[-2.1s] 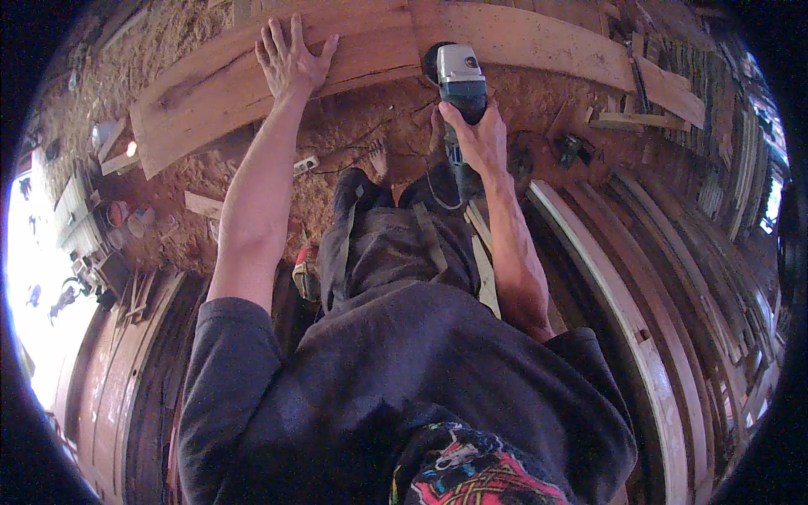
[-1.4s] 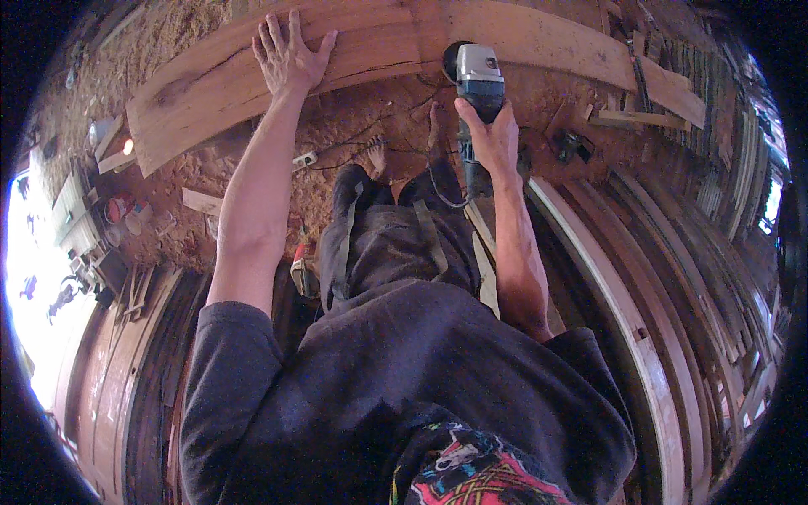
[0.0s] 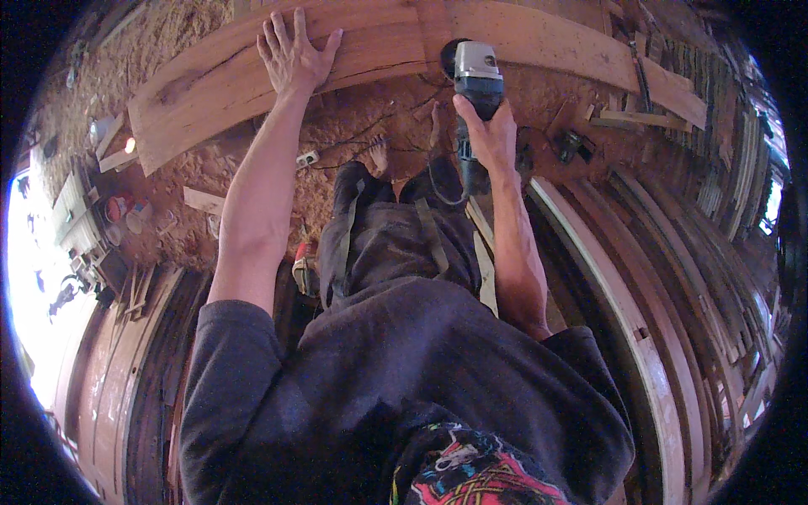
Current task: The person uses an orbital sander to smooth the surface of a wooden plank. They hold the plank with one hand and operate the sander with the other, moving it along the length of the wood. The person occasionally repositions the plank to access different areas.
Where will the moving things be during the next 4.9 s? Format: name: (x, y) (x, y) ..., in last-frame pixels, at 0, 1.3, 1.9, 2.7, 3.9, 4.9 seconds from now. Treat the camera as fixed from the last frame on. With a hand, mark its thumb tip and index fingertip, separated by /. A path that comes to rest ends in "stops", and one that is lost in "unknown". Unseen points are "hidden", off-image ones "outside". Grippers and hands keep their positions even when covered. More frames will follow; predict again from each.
teal and silver corded sander: (477, 101) (467, 87) (473, 72) (472, 53) (463, 27) (460, 8)
right hand: (454, 98)/(484, 101) (447, 84)/(474, 88) (448, 69)/(478, 73) (443, 48)/(473, 58) (437, 20)/(457, 32) (434, 1)/(446, 14)

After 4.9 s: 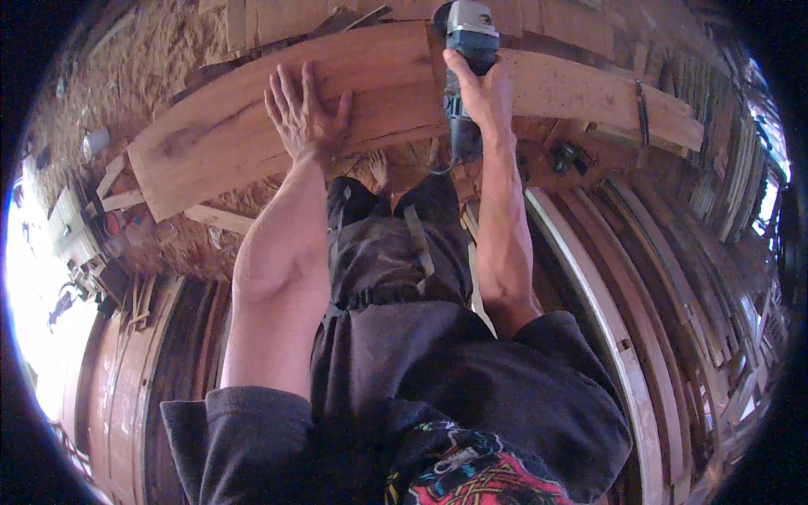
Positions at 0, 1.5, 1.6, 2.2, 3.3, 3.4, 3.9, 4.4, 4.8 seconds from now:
teal and silver corded sander: (471, 61) (475, 64) (471, 64) (468, 62) (467, 82) (473, 82) (464, 87) (467, 91) (466, 99)
right hand: (445, 55)/(456, 64) (451, 60)/(462, 70) (447, 59)/(456, 68) (441, 62)/(455, 72) (440, 79)/(456, 87) (447, 76)/(462, 82) (440, 85)/(459, 92) (438, 90)/(458, 96) (442, 98)/(466, 102)

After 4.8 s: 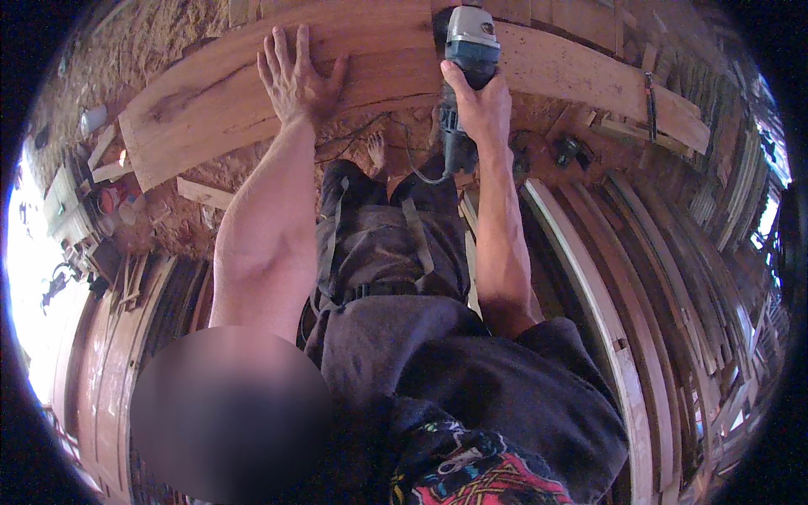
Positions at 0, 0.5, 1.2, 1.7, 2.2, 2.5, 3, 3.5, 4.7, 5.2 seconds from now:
teal and silver corded sander: (470, 71) (471, 84) (472, 97) (468, 86) (478, 98) (479, 107) (468, 116) (482, 122) (468, 136) (486, 139)
right hand: (444, 67)/(469, 74) (444, 80)/(475, 86) (443, 95)/(479, 101) (442, 86)/(473, 90) (448, 97)/(476, 102) (447, 105)/(479, 110) (444, 116)/(472, 118) (453, 124)/(483, 125) (443, 138)/(473, 135) (460, 138)/(486, 135)

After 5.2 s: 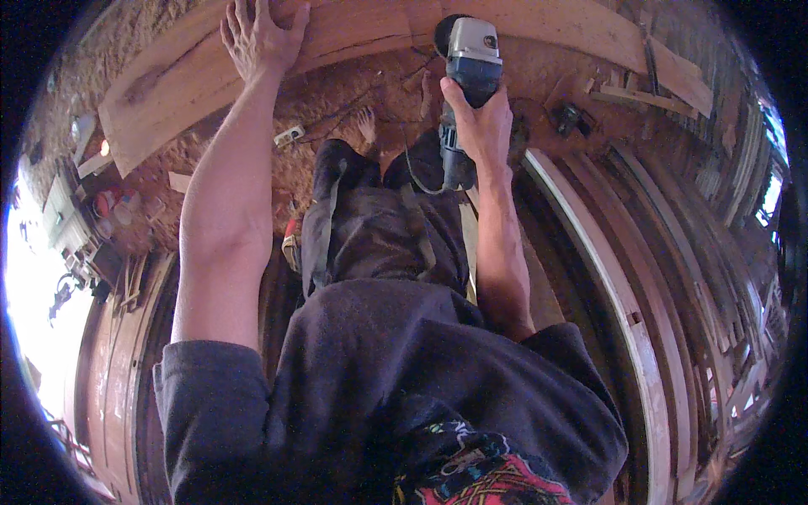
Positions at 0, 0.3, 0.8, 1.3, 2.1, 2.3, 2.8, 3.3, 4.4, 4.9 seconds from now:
teal and silver corded sander: (472, 86) (466, 79) (462, 51) (466, 33) outside outside outside outside (477, 31) (472, 56)
right hand: (442, 84)/(473, 84) (437, 79)/(467, 80) (433, 51)/(462, 56) (433, 30)/(466, 36) outside/(443, 2) outside outside outside (443, 29)/(472, 38) (444, 54)/(474, 61)

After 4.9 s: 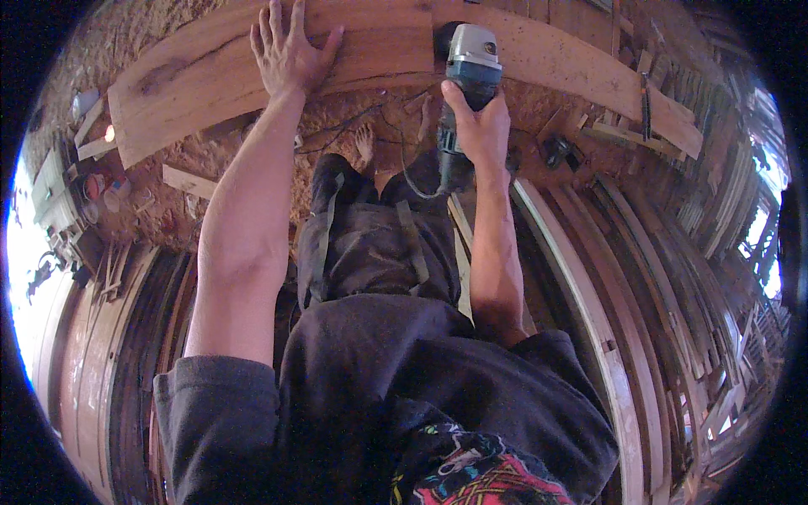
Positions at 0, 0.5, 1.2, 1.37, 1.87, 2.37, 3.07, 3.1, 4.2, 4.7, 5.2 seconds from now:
teal and silver corded sander: (471, 91) (470, 101) (457, 117) (468, 120) (459, 125) (532, 158) (557, 162) (559, 161) (597, 194) (587, 217) (594, 213)
wide reddish wooden plank: (276, 53) (276, 53) (276, 53) (276, 53) (276, 53) (276, 53) (276, 53) (276, 53) (263, 49) (283, 69) (287, 51)
right hand: (446, 87)/(472, 95) (440, 97)/(469, 101) (431, 115)/(460, 117) (439, 117)/(467, 119) (435, 122)/(465, 123) (539, 139)/(530, 138) (582, 148)/(552, 144) (585, 146)/(555, 143) (625, 203)/(613, 185) (611, 222)/(604, 203) (621, 218)/(611, 197)

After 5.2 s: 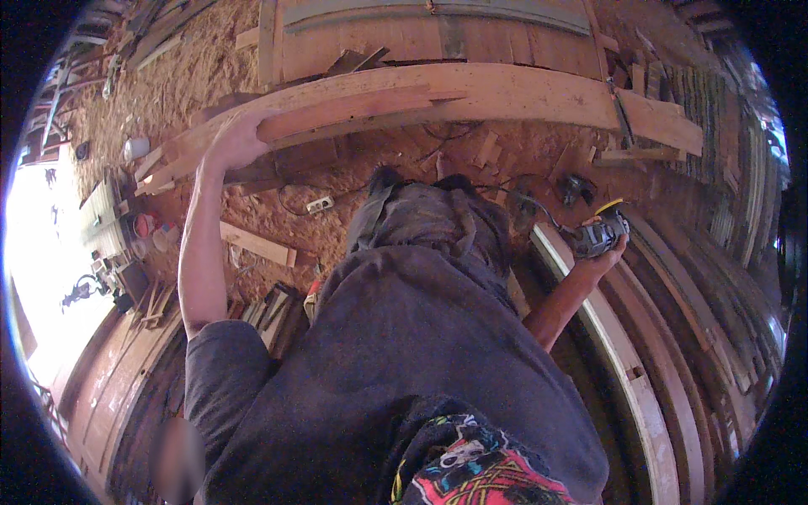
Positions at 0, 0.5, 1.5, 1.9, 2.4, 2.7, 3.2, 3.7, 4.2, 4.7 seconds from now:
teal and silver corded sander: (597, 236) (603, 225) (609, 286) (605, 311) (575, 197) (568, 173) (560, 186) (527, 182) (471, 108) (449, 83)
wide reddish wooden plank: (303, 122) (305, 123) (313, 84) (326, 97) (317, 104) stops
left hand: (262, 142)/(279, 114) (263, 143)/(277, 112) (319, 28)/(306, 25) (327, 54)/(320, 55) (535, 244)/(554, 197) (535, 228)/(554, 199) (519, 243)/(532, 218) (386, 97)/(370, 79) (335, 81)/(304, 59) (336, 84)/(307, 59)
right hand: (624, 235)/(611, 217) (630, 224)/(618, 207) (635, 287)/(623, 266) (631, 316)/(614, 292) (599, 183)/(573, 173) (581, 156)/(556, 157) (574, 171)/(552, 170) (521, 180)/(520, 178) (454, 101)/(468, 107) (431, 79)/(443, 86)

